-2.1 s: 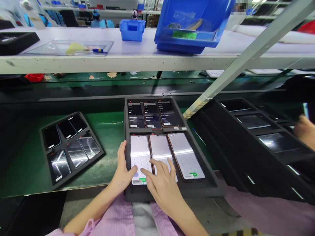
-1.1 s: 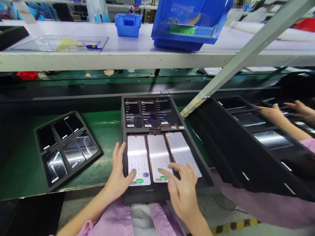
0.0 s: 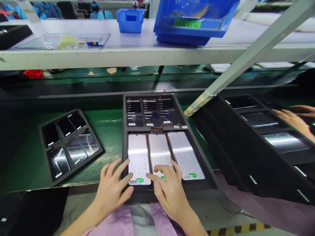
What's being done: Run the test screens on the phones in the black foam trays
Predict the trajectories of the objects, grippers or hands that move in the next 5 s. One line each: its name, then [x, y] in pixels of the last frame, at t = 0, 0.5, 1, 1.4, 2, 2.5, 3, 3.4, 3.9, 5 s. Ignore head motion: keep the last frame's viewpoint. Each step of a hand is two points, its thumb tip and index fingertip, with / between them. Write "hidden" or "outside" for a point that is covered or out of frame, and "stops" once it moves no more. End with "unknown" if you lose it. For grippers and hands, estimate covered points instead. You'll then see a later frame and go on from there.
left hand: [129, 184]/[133, 176] [132, 187]/[134, 175] [127, 181]/[132, 172] [132, 178]/[135, 170] [129, 182]/[134, 175] [131, 183]/[134, 176] [131, 180]/[134, 176] [154, 187]/[154, 175] [161, 184]/[161, 174] [160, 175]/[158, 168]
right hand: [158, 179]/[147, 178] [156, 177]/[145, 176] [150, 177]/[140, 173] [155, 179]/[144, 174] [155, 181]/[145, 176] [156, 181]/[146, 173] [159, 180]/[149, 173] [189, 177]/[175, 172] [184, 177]/[171, 175] [185, 177]/[171, 174]

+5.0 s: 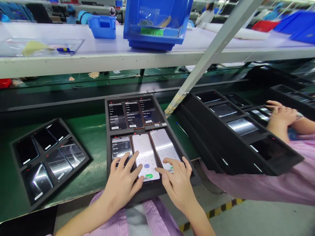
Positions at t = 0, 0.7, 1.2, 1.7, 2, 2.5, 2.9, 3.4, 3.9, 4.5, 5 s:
left hand: [143, 174]/[143, 168] [144, 177]/[143, 174] [165, 179]/[166, 165] [168, 180]/[168, 167] [170, 178]/[170, 165] [170, 179]/[171, 166] [169, 176]/[167, 164] [168, 170]/[166, 160] unknown
right hand: [165, 172]/[154, 171] [170, 171]/[158, 166] [191, 167]/[179, 162] [191, 167]/[180, 161] [188, 167]/[178, 163] [189, 170]/[179, 163] [188, 167]/[178, 161] [182, 156]/[173, 149] [178, 149]/[170, 145] [191, 168]/[179, 163] [188, 168]/[178, 162]

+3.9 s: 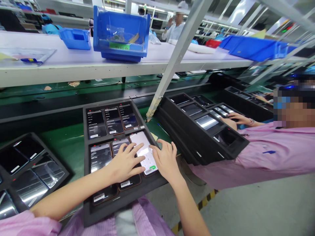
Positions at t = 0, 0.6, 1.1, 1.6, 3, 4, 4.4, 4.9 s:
right hand: [154, 149]/[149, 147] [166, 165]/[157, 162] [164, 165]/[155, 161] [161, 165]/[153, 163] [165, 162]/[157, 160] [134, 118]/[129, 120] [121, 120]/[117, 123] [122, 118]/[117, 121]

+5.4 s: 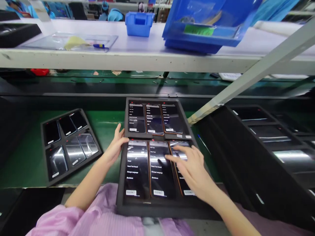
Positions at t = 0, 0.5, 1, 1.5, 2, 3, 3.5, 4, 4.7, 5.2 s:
left hand: [129, 139]/[120, 124] [133, 168]/[121, 139] [128, 157]/[119, 138] [128, 118]/[130, 112] [127, 105]/[132, 105] [128, 119]/[125, 109] [131, 151]/[123, 128] [130, 149]/[123, 129] [129, 147]/[124, 129] [129, 146]/[123, 129]
right hand: [178, 162]/[165, 156] [172, 182]/[160, 174] [200, 181]/[186, 175] [192, 127]/[180, 127] [175, 107]/[168, 111] [175, 130]/[163, 129] [171, 164]/[160, 158] [166, 159]/[157, 155] [174, 156]/[163, 150] [192, 160]/[180, 155]

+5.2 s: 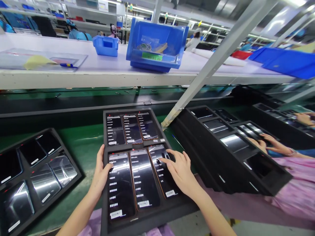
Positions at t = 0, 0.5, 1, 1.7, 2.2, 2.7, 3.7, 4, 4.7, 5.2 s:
right hand: [168, 162]/[158, 160] [168, 153]/[159, 150] [142, 120]/[136, 122] [146, 116]/[141, 120] [148, 117]/[143, 120] [149, 116]/[143, 119] [151, 116]/[145, 118] [152, 146]/[143, 147] [159, 157]/[150, 158] [165, 145]/[156, 145]

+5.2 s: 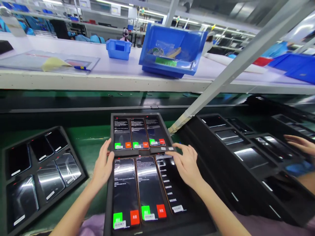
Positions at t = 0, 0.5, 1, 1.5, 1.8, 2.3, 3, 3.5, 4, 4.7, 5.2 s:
left hand: [112, 151]/[111, 140] [115, 145]/[119, 147] [118, 191]/[107, 160] [114, 193]/[106, 167] [113, 171]/[111, 155] [113, 129]/[115, 124] [112, 127]/[116, 124] [111, 130]/[113, 124] [115, 137]/[111, 127] stops
right hand: [174, 153]/[164, 152] [155, 141]/[149, 142] [146, 182]/[140, 170] [168, 197]/[166, 174] [175, 197]/[169, 174] [151, 131]/[147, 130] [154, 123]/[147, 126] [163, 124]/[155, 126] [161, 131]/[153, 136] [157, 124]/[151, 125] [175, 147]/[163, 149]

